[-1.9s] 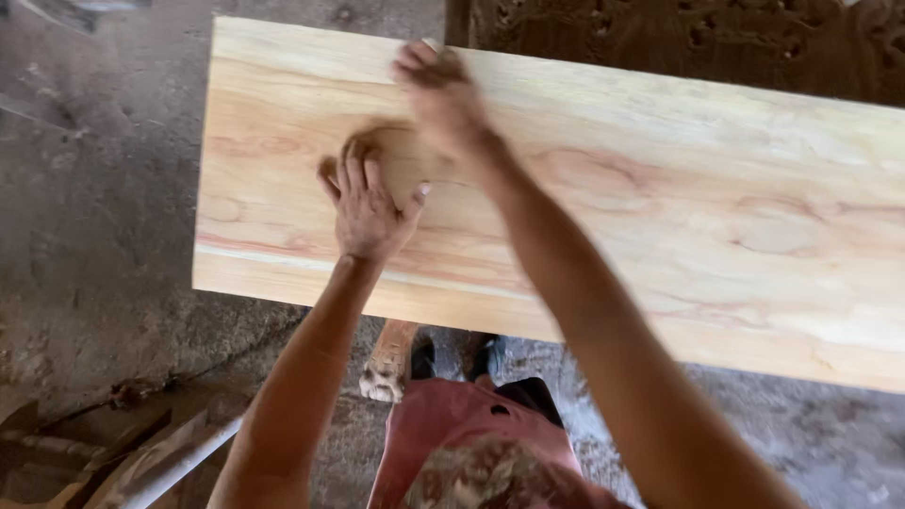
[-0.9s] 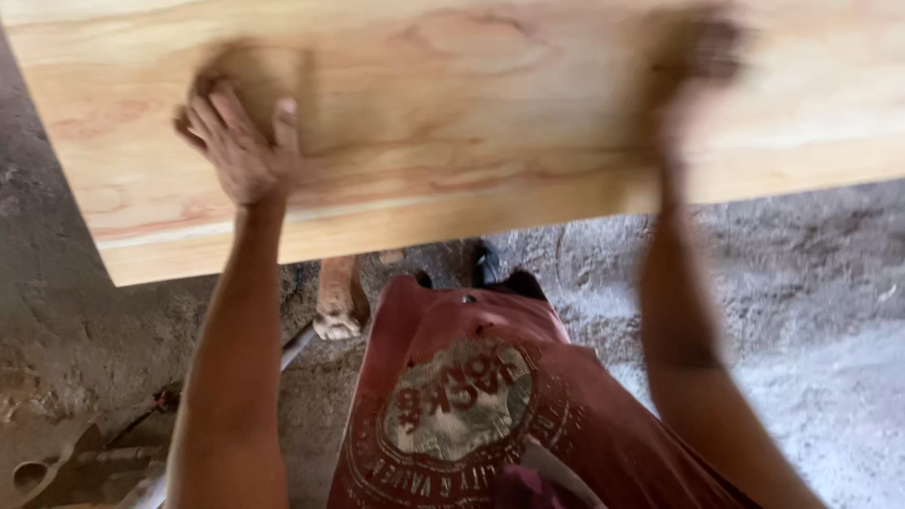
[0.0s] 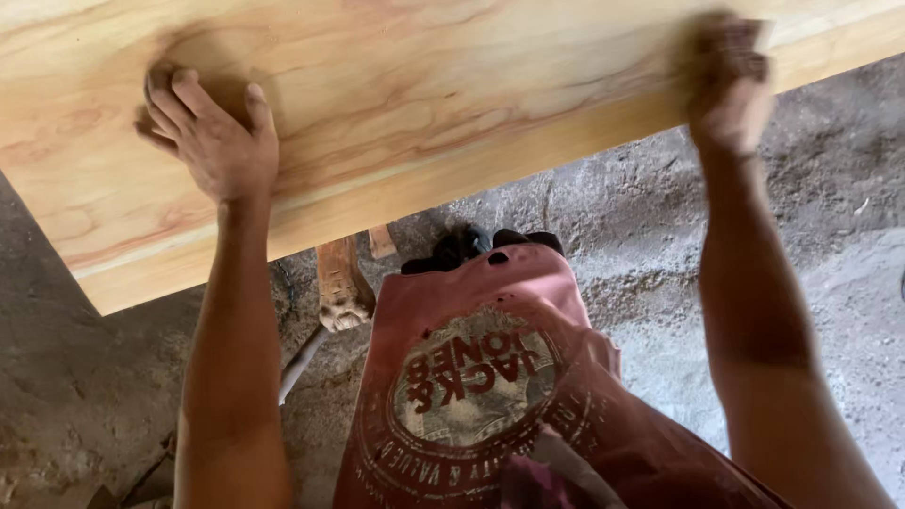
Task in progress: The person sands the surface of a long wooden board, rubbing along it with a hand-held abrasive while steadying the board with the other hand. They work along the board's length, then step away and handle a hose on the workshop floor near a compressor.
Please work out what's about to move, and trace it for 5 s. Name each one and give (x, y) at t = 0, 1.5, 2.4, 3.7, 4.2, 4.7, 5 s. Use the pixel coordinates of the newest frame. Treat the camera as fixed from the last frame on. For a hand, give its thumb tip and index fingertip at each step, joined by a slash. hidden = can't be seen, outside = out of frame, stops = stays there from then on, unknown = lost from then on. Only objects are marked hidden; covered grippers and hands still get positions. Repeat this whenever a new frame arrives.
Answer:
folded maroon sandpaper: (741, 40) (764, 85) outside outside outside outside (330, 13)
left hand: (243, 101)/(187, 74) (315, 107)/(284, 89) (491, 114)/(449, 59) (599, 75)/(592, 66) outside (585, 6)/outside outside
right hand: (666, 59)/(653, 35) (727, 99)/(725, 75) outside outside outside outside outside

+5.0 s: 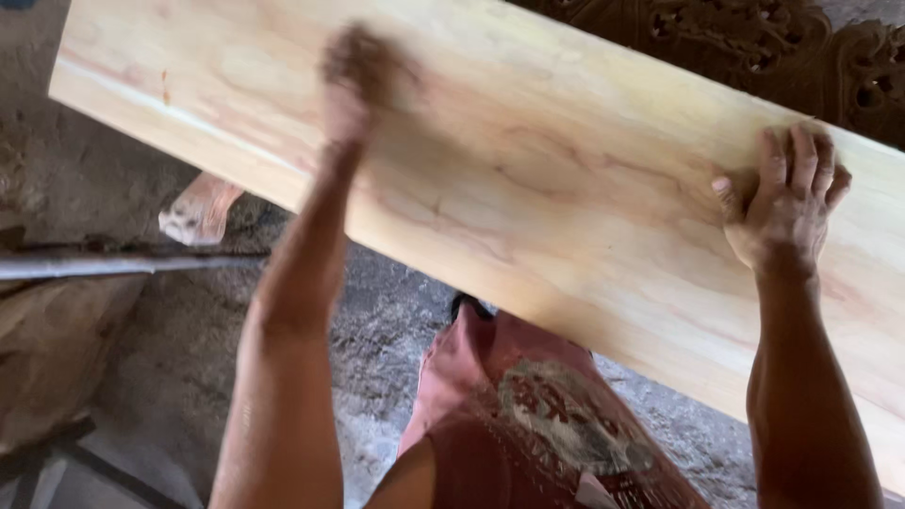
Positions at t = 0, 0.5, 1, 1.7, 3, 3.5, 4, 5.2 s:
folded maroon sandpaper: (359, 54) (318, 7) outside outside (329, 135) (315, 205) (262, 181) (355, 145)
left hand: (405, 63)/(398, 27) (376, 24)/(372, 7) (490, 18)/(490, 20) outside (358, 151)/(344, 115) (318, 204)/(306, 193) (284, 186)/(265, 180) (390, 174)/(367, 146)
right hand: (724, 181)/(773, 138) (754, 194)/(780, 166) (775, 200)/(792, 170) (765, 199)/(786, 172) unknown

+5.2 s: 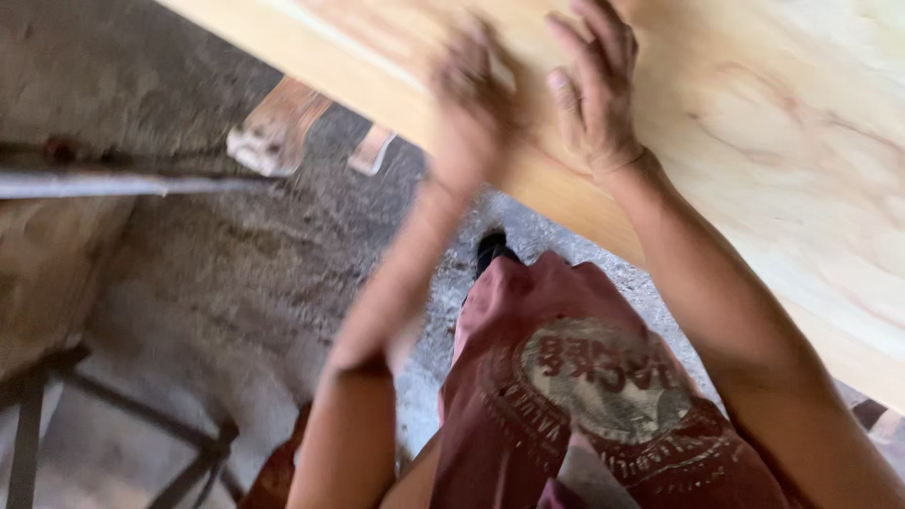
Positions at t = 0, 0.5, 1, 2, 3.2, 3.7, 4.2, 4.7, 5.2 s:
folded maroon sandpaper: (474, 57) (352, 42) (692, 313) (603, 195) (683, 246) (615, 207) (633, 145) (726, 114) (767, 83)
left hand: (514, 99)/(490, 60) (383, 51)/(367, 9) (669, 285)/(675, 293) (640, 101)/(638, 43) (621, 122)/(624, 60) (645, 118)/(646, 55) (634, 108)/(648, 65) (635, 93)/(643, 46) (623, 49)/(611, 14)
right hand: (555, 84)/(561, 31) (835, 299)/(872, 269) (749, 418)/(769, 332) (606, 224)/(618, 205) (692, 277)/(710, 243) (622, 235)/(640, 203) (642, 171)/(673, 135) (721, 128)/(771, 88) (752, 82)/(793, 44)

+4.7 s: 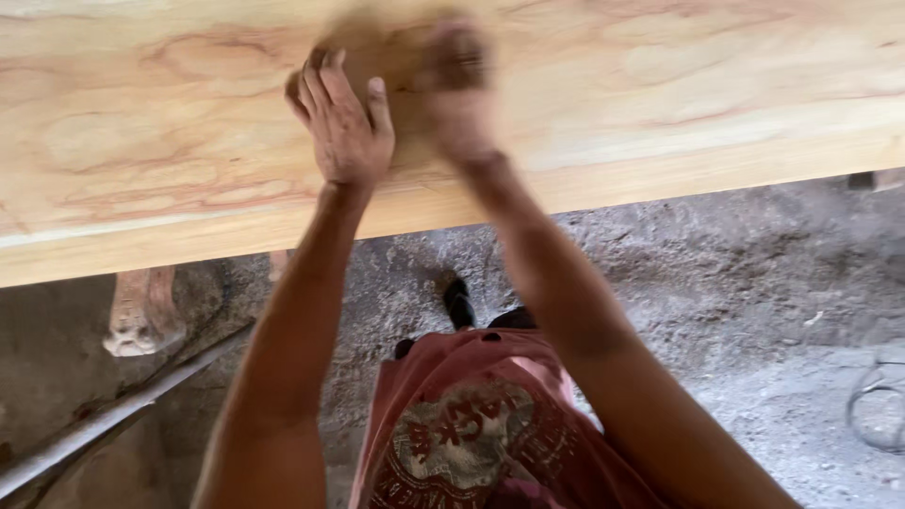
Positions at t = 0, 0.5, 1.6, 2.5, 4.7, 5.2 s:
folded maroon sandpaper: (455, 42) outside outside outside hidden outside
left hand: (373, 82)/(341, 47) (338, 59)/(308, 41) (327, 55)/(283, 53) (336, 64)/(289, 59) (321, 65)/(273, 48) (333, 59)/(280, 38)
right hand: (464, 53)/outside (451, 5)/outside outside outside unknown

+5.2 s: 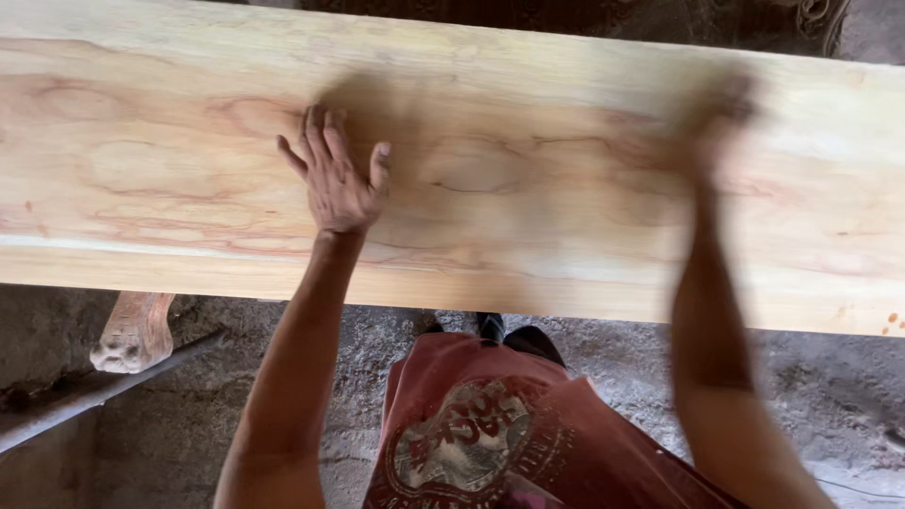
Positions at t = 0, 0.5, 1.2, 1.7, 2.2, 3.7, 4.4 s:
folded maroon sandpaper: (733, 96) outside (748, 226) (840, 345) (829, 292) hidden (667, 255)
left hand: (379, 136)/(332, 105) (371, 138)/(329, 114) (370, 136)/(331, 110) (367, 126)/(329, 102) (402, 172)/(378, 147) (704, 180)/(692, 132) (693, 189)/(679, 144)
right hand: (675, 102)/(708, 68) (814, 140)/(855, 108) (695, 232)/(729, 197) (770, 306)/(808, 283) (816, 306)/(824, 271) (876, 324)/(870, 301) (747, 267)/(732, 235)

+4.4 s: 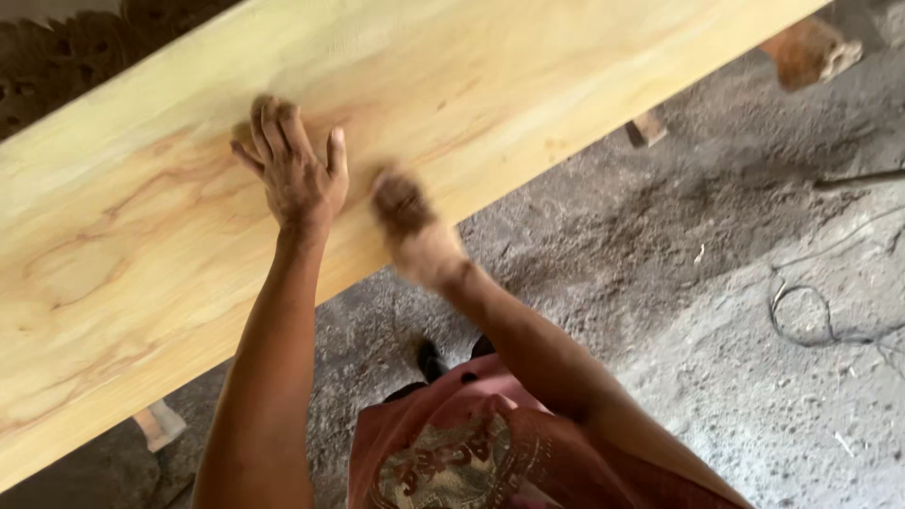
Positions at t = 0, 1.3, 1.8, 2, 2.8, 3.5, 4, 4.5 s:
folded maroon sandpaper: (396, 195) (336, 108) outside (223, 91) outside outside outside outside
left hand: (343, 133)/(294, 106) (286, 131)/(251, 114) (298, 124)/(248, 112) (277, 132)/(232, 126) (301, 19)/(243, 12) (294, 34)/(239, 38) (278, 39)/(221, 37) (286, 40)/(218, 18)
right hand: (468, 160)/(438, 141) (350, 99)/(327, 72) outside (279, 95)/(253, 82) outside outside outside outside

